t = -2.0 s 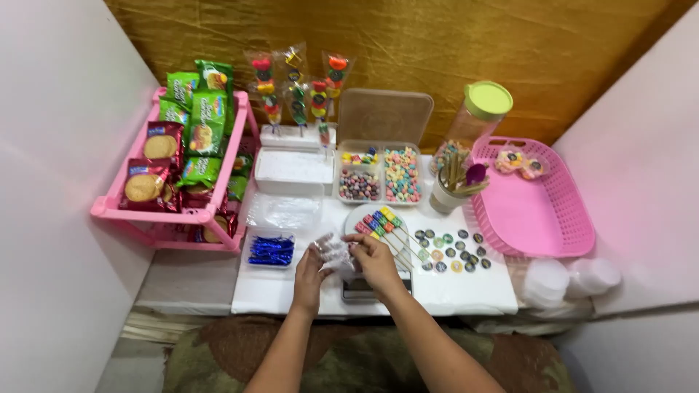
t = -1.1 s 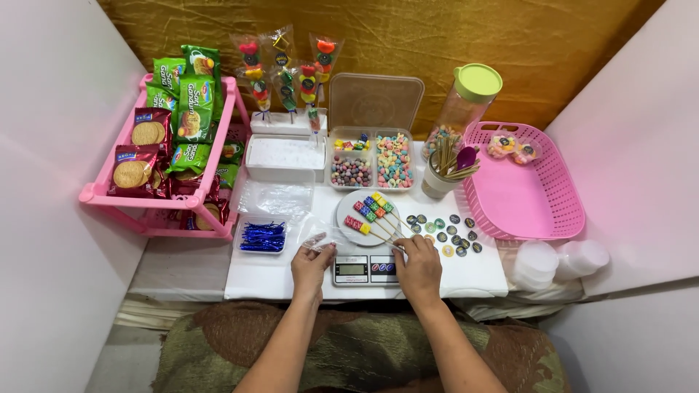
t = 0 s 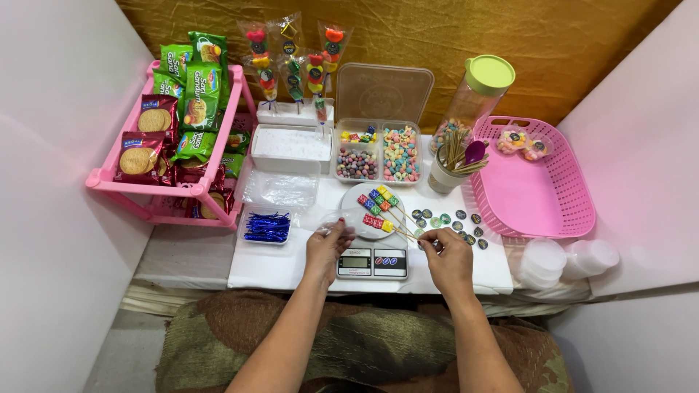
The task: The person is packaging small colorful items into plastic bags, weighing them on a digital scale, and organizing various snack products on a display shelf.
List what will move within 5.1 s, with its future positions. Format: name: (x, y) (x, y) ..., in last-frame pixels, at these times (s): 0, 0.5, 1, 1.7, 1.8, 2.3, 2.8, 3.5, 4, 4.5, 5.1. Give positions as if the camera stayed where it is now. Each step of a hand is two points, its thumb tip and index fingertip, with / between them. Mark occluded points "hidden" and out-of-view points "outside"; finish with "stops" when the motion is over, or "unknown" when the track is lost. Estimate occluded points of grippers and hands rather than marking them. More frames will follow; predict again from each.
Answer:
red and yellow candy skewer: (382, 224) (373, 229) (363, 229) (357, 232) (356, 232) (357, 233) (356, 233) (374, 239) (371, 235) (362, 230) (368, 229)
small clear plastic bag: (334, 221) (354, 234) (361, 232) (361, 235) (361, 235) (363, 237) (363, 236) (374, 240) (372, 236) (365, 233) (368, 231)
left hand: (342, 220)/(338, 227) (371, 243)/(362, 227) (386, 252)/(377, 235) (389, 248)/(381, 235) (388, 250)/(379, 235) (376, 237)/(373, 238) (377, 235)/(376, 237) (393, 251)/(386, 250) (389, 249)/(381, 250) (382, 242)/(376, 239) (386, 242)/(381, 236)
right hand: (420, 244)/(421, 242) (413, 244)/(413, 243) (410, 247)/(407, 243) (407, 248)/(402, 244) (406, 246)/(402, 242) (405, 245)/(403, 241) (404, 247)/(403, 241) (395, 251)/(398, 246) (398, 245)/(395, 237) (389, 247)/(392, 227) (390, 245)/(389, 230)

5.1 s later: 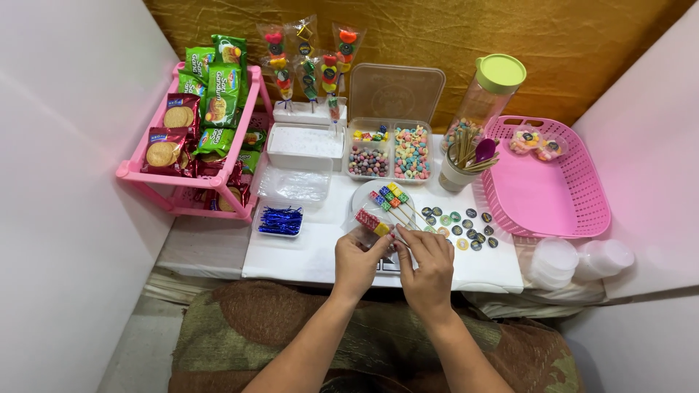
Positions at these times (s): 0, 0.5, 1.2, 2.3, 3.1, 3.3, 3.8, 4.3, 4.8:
right hand: (397, 240)/(396, 225) (395, 241)/(395, 229) (407, 236)/(401, 227) (413, 239)/(404, 229) (407, 241)/(398, 227) (412, 240)/(404, 229) (410, 239)/(404, 233) (405, 244)/(397, 236) (403, 244)/(395, 235)

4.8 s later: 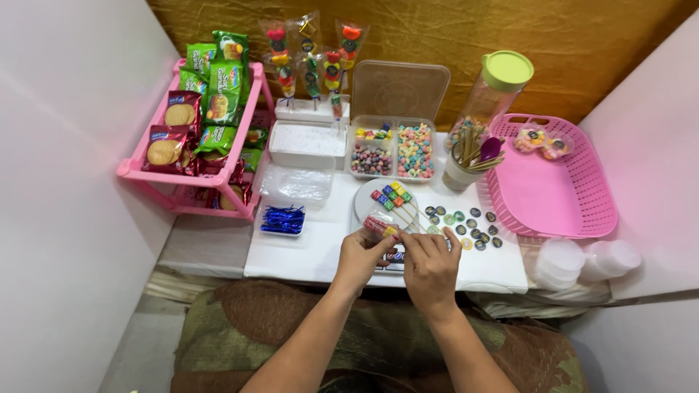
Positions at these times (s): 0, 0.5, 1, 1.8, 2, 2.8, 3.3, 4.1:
red and yellow candy skewer: (384, 228) (405, 221) (399, 224) (391, 225) (383, 228) (380, 231) (385, 224) (371, 235)
small clear plastic bag: (382, 227) (404, 220) (397, 223) (390, 224) (381, 228) (378, 231) (384, 224) (370, 234)
blue twist tie: hidden hidden hidden (336, 223) (343, 225) (375, 235) (397, 243) (389, 243)
left hand: (396, 238)/(388, 240) (279, 221)/(281, 210) (278, 219)/(281, 216) (343, 230)/(345, 215) (383, 242)/(379, 227) (391, 247)/(384, 235) (397, 253)/(399, 244) (385, 246)/(383, 246)
right hand: (407, 241)/(400, 232) (430, 230)/(422, 223) (424, 233)/(415, 226) (417, 233)/(405, 226) (407, 236)/(398, 230) (400, 238)/(397, 234) (406, 234)/(401, 233) (393, 243)/(387, 241)

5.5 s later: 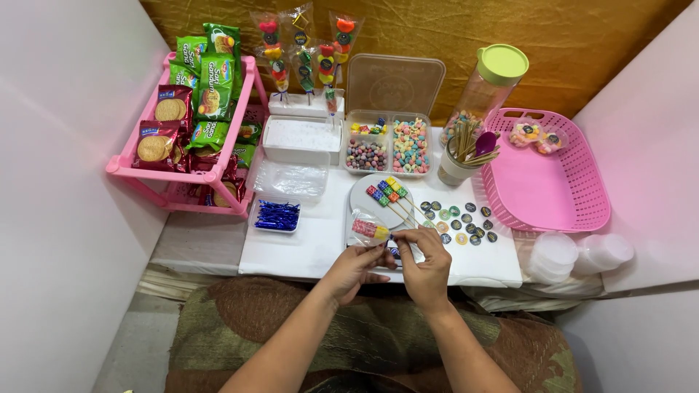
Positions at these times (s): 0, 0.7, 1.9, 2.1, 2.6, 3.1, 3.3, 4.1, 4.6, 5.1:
left hand: (385, 245)/(390, 252) (386, 242)/(392, 243) (379, 249)/(382, 244) (377, 249)/(384, 241) (385, 244)/(383, 242) (383, 245)/(384, 247) (385, 244)/(387, 248) (383, 247)/(378, 242) stops
right hand: (397, 237)/(391, 236) (397, 239)/(390, 237) (396, 240)/(391, 236) (397, 238)/(391, 235) (394, 240)/(388, 235) (392, 241)/(386, 237) (391, 240)/(384, 237) (388, 244)/(384, 236) (383, 248)/(384, 239) (382, 247)/(383, 239)

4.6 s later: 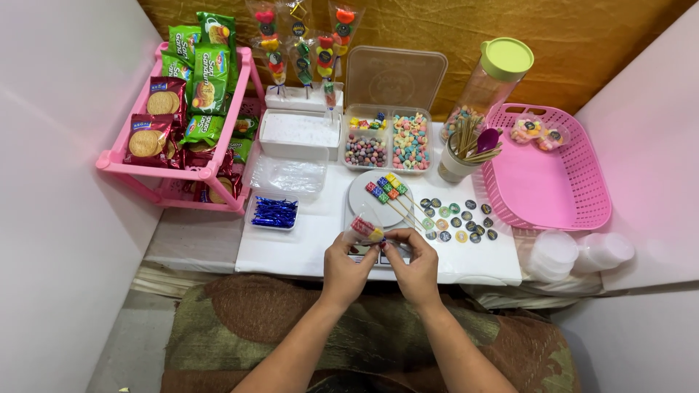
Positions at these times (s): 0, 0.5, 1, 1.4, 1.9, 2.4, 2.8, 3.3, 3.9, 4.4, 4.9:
red and yellow candy skewer: (369, 230) (367, 231) (360, 222) (363, 222) (364, 222) (361, 222) (370, 235) (370, 242) (372, 245) (375, 241) (379, 241)
small clear plastic bag: (368, 228) (366, 229) (359, 221) (362, 221) (362, 221) (359, 221) (370, 235) (370, 243) (372, 246) (374, 243) (379, 242)
blue twist tie: (382, 243) (382, 241) (373, 237) (376, 237) (377, 237) (374, 235) (374, 247) (373, 261) stops
round black sticker: (470, 226) (470, 226) (470, 226) (470, 226) (470, 226) (470, 226) (470, 226) (461, 222) (457, 221) (430, 218) (375, 240)
left hand: (380, 248)/(374, 238) (381, 249)/(376, 239) (367, 242)/(371, 244) (365, 243)/(365, 243) (373, 243)/(374, 241) (372, 239)/(362, 229) (370, 241)/(372, 237) (359, 236)/(367, 235) (369, 239)/(371, 240) (379, 247)/(374, 237) (386, 251)/(377, 241)
right hand: (382, 245)/(383, 237) (380, 245)/(382, 237) (379, 244)/(375, 235) (384, 242)/(378, 234) (385, 241)/(378, 233) (380, 242)/(374, 234) (375, 242)/(379, 231) (442, 216)/(436, 210) (460, 224)/(460, 222) (437, 220)/(436, 214) (388, 240)/(388, 238)

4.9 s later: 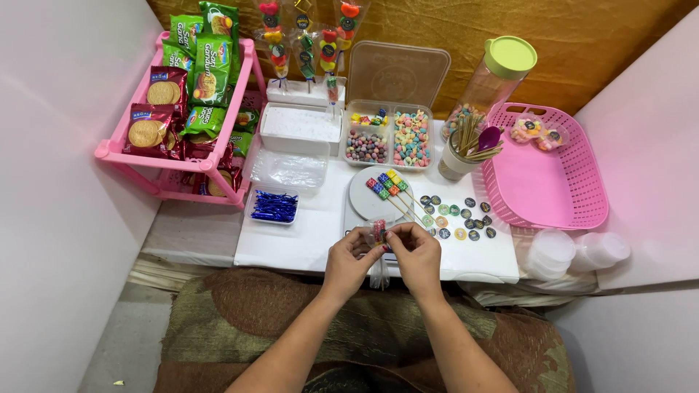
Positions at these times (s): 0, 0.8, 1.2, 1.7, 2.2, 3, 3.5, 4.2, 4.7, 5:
red and yellow candy skewer: (379, 237) (379, 242) (379, 243) (357, 220) (361, 212) (381, 231) (394, 236) (322, 122) (280, 65) (282, 70)
small clear plastic bag: (379, 238) (379, 243) (379, 244) (357, 221) (361, 213) (379, 230) (392, 235) (322, 122) (280, 63) (281, 69)
blue twist tie: (375, 259) (377, 262) (378, 261) (361, 238) (366, 229) (384, 249) (390, 251) (327, 142) (280, 83) (281, 85)
round black sticker: (386, 236) (379, 239) (378, 240) (355, 214) (360, 205) (382, 228) (395, 236) (322, 114) (281, 58) (283, 61)
left hand: (385, 247)/(377, 238) (377, 237)/(383, 240) (375, 235)/(380, 240) (349, 217)/(352, 212) (364, 248)/(354, 199) (381, 256)/(372, 213) (389, 265)/(384, 229) (330, 153)/(329, 141) (282, 92)/(283, 80) (280, 94)/(283, 82)
right hand: (388, 237)/(388, 234) (379, 231)/(380, 235) (382, 230)/(381, 236) (369, 254)/(371, 239) (378, 242)/(377, 241) (382, 233)/(382, 227) (393, 226)/(389, 239) (398, 215)/(384, 212) (383, 221)/(375, 217) (380, 216)/(372, 213)

